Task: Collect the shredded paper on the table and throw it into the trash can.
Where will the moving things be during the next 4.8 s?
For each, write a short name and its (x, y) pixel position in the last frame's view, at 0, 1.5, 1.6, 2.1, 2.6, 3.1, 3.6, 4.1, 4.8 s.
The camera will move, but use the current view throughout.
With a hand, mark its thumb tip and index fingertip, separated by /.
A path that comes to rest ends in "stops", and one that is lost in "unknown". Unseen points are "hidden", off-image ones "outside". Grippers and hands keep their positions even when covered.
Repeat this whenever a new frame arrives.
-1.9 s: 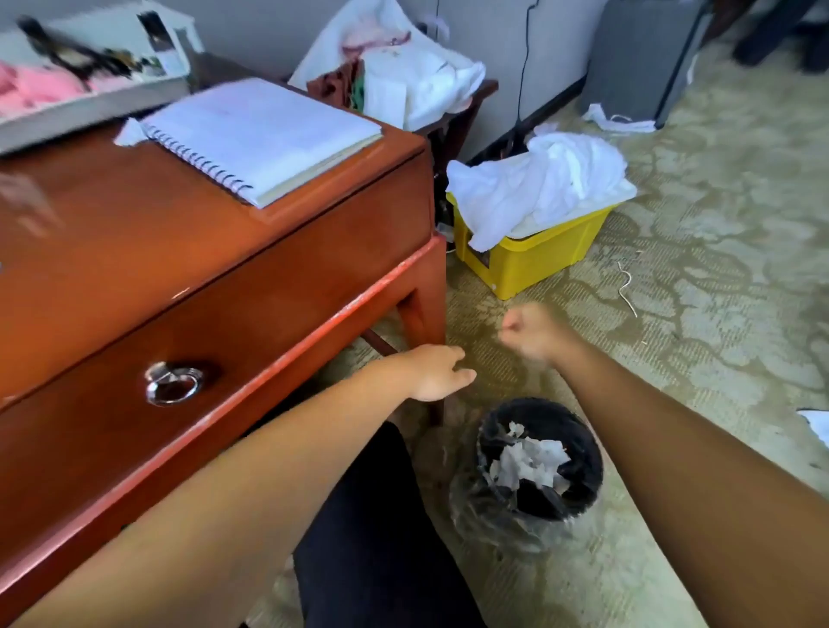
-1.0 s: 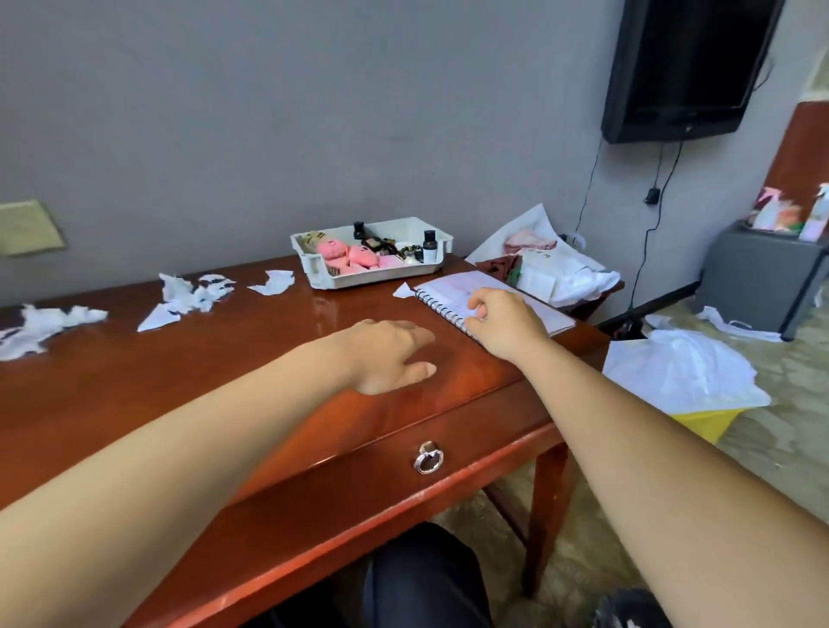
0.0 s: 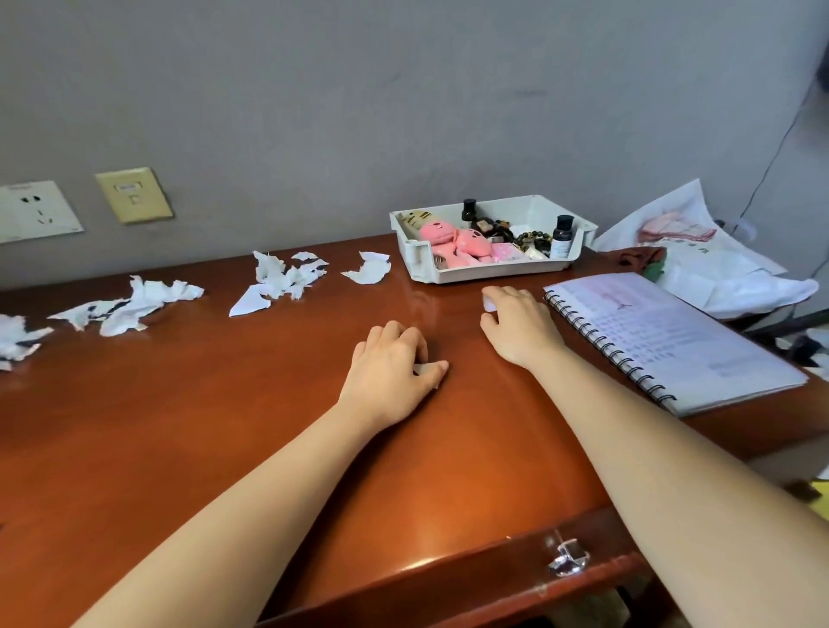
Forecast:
bunch of torn white tissue: (277, 281) (277, 281) (277, 281) (292, 274) (301, 280) (290, 288) (279, 299) (410, 301) outside
small bunch of white paper scraps: (369, 268) (369, 268) (369, 268) (358, 275) (360, 276) (361, 287) (374, 297) (501, 305) outside
triangular white paper scrap: (422, 369) (346, 375) (334, 370) hidden hidden hidden hidden (362, 378) outside
left hand: (446, 359)/(421, 359) (374, 369)/(358, 373) (361, 362)/(344, 370) (294, 278)/(285, 278) (300, 282)/(283, 279) (286, 292)/(271, 302) (278, 296)/(271, 322) (431, 311)/(412, 342) outside
right hand: (488, 310)/(485, 290) (380, 300)/(382, 308) (363, 296)/(364, 302) (342, 276)/(353, 261) (355, 275)/(355, 266) (352, 284)/(347, 292) (363, 293)/(355, 299) (489, 305)/(489, 315) outside

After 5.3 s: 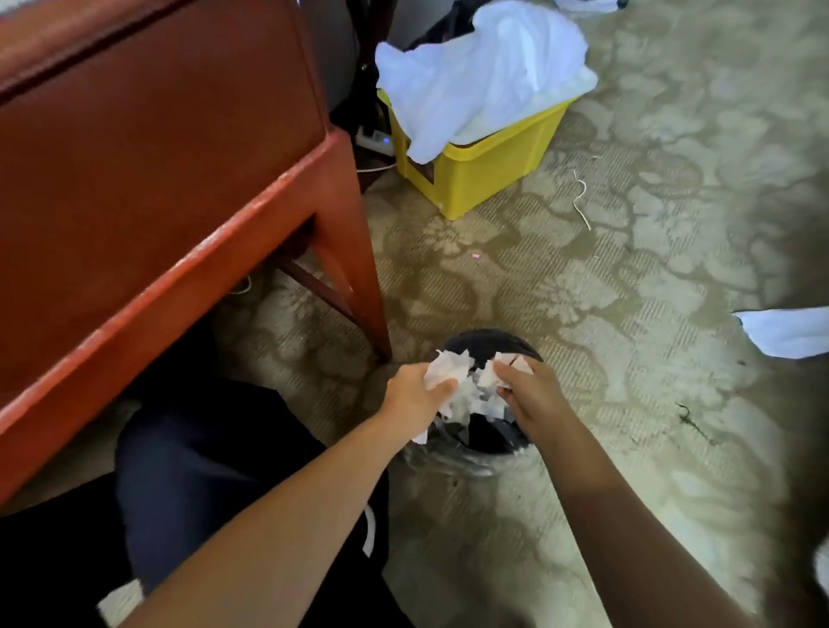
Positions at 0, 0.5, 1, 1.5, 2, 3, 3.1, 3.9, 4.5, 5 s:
bunch of torn white tissue: (447, 373) (468, 371) (475, 377) (475, 383) (475, 383) (475, 383) (475, 383) hidden hidden hidden
triangular white paper scrap: (420, 438) (466, 454) (433, 509) (433, 509) (433, 509) (421, 513) (424, 515) (485, 416) hidden hidden
left hand: (453, 378)/(446, 394) (471, 378)/(467, 380) (461, 379)/(461, 383) (443, 411)/(435, 417) (428, 467)/(416, 472) (419, 485)/(416, 475) (422, 485)/(418, 472) (469, 406)/(467, 411) (408, 361)/(390, 383) outside
right hand: (492, 366)/(490, 366) (492, 386)/(497, 389) (492, 388)/(491, 393) (469, 422)/(463, 429) (450, 488)/(446, 491) (433, 509)/(428, 515) (426, 512)/(426, 513) (495, 418)/(492, 416) (452, 321)/(447, 334) outside

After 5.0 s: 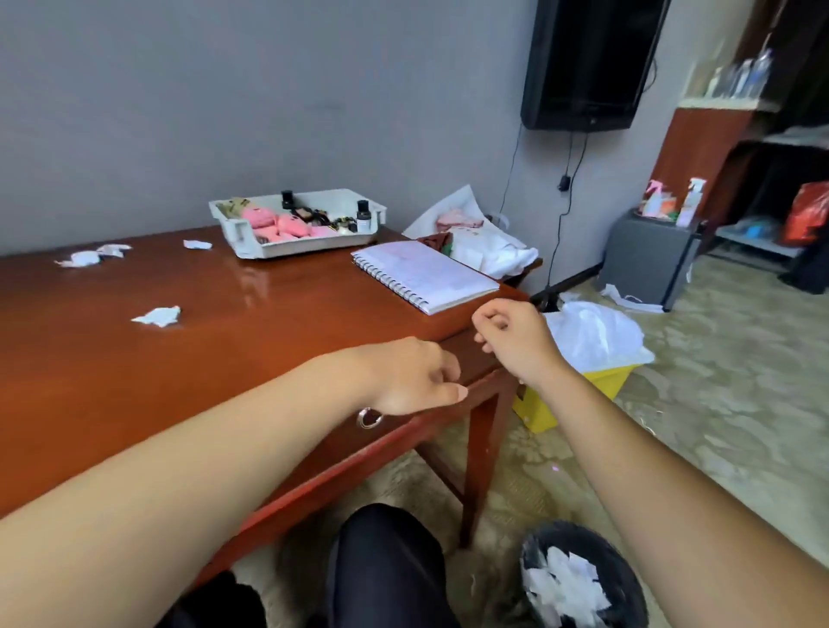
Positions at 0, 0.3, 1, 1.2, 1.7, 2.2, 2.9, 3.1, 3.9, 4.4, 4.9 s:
wad of white paper scraps: hidden hidden hidden hidden hidden outside outside outside outside (409, 387) (580, 506)
left hand: (468, 385)/(459, 382) (274, 348)/(276, 332) outside outside outside outside outside outside outside (409, 383)/(381, 410) (577, 500)/(572, 516)
right hand: (476, 318)/(473, 331) (312, 304)/(309, 316) (98, 332)/(123, 308) (103, 326)/(105, 318) outside outside outside outside outside (427, 382)/(415, 400) (587, 507)/(580, 522)

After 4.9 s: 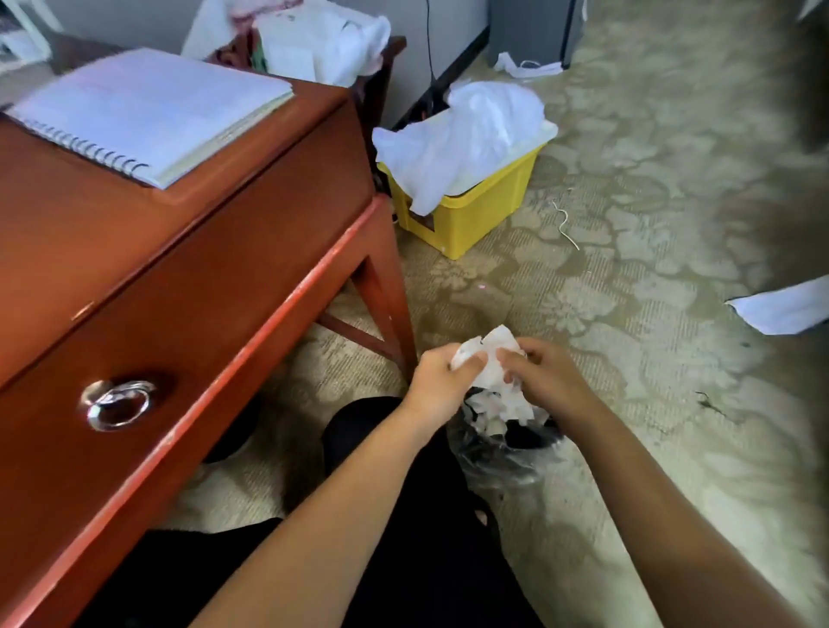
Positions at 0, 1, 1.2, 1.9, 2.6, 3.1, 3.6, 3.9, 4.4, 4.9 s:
wad of white paper scraps: (490, 359) (509, 393) (509, 393) hidden hidden hidden hidden hidden hidden hidden
left hand: (485, 351)/(485, 370) (492, 367)/(471, 362) (459, 341)/(437, 327) outside outside outside outside outside outside outside
right hand: (499, 353)/(495, 370) (532, 353)/(526, 361) (503, 318)/(497, 340) outside outside outside outside outside outside outside

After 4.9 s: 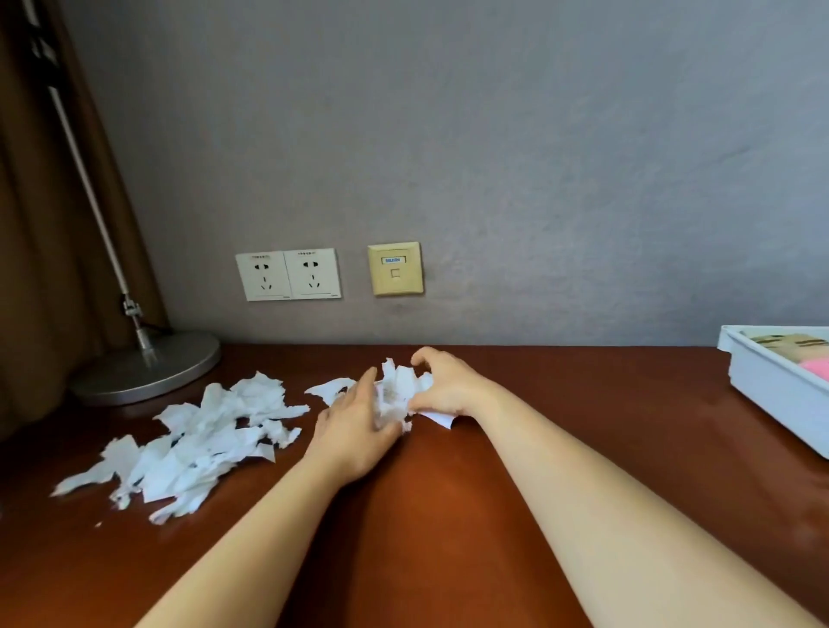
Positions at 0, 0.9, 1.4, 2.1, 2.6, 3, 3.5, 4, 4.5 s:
bunch of white tissue shreds: (398, 392) (406, 397) (414, 397) (439, 413) (608, 485) hidden hidden hidden hidden
left hand: (399, 418)/(373, 367) (397, 406)/(393, 375) (399, 402)/(388, 411) (428, 411)/(436, 437) (553, 413)/(548, 437) outside unknown
right hand: (409, 404)/(411, 363) (429, 393)/(431, 404) (436, 389)/(432, 383) (434, 369)/(435, 370) (577, 405)/(573, 415) outside unknown

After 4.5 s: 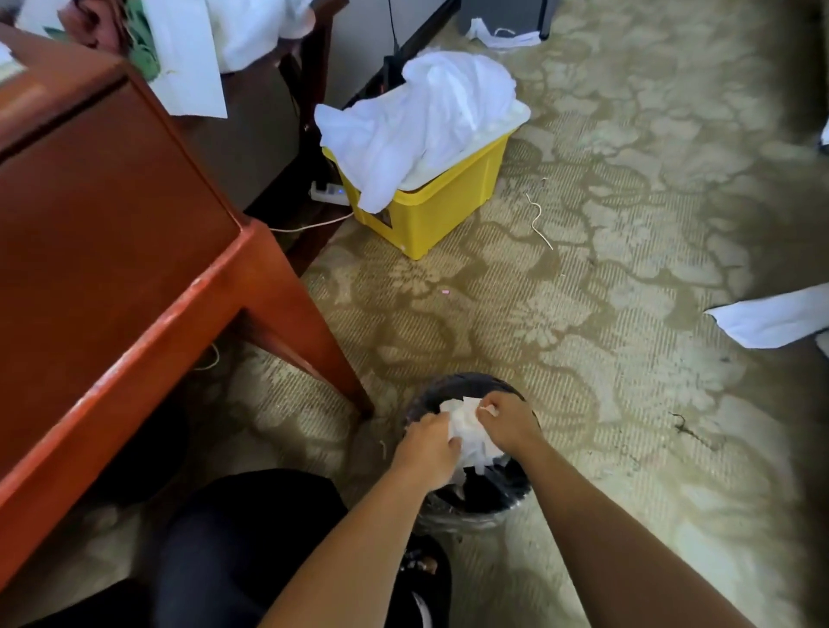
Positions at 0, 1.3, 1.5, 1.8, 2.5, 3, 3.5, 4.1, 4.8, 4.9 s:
bunch of white tissue shreds: (469, 430) (436, 498) stops
right hand: (481, 407)/(477, 411) outside unknown

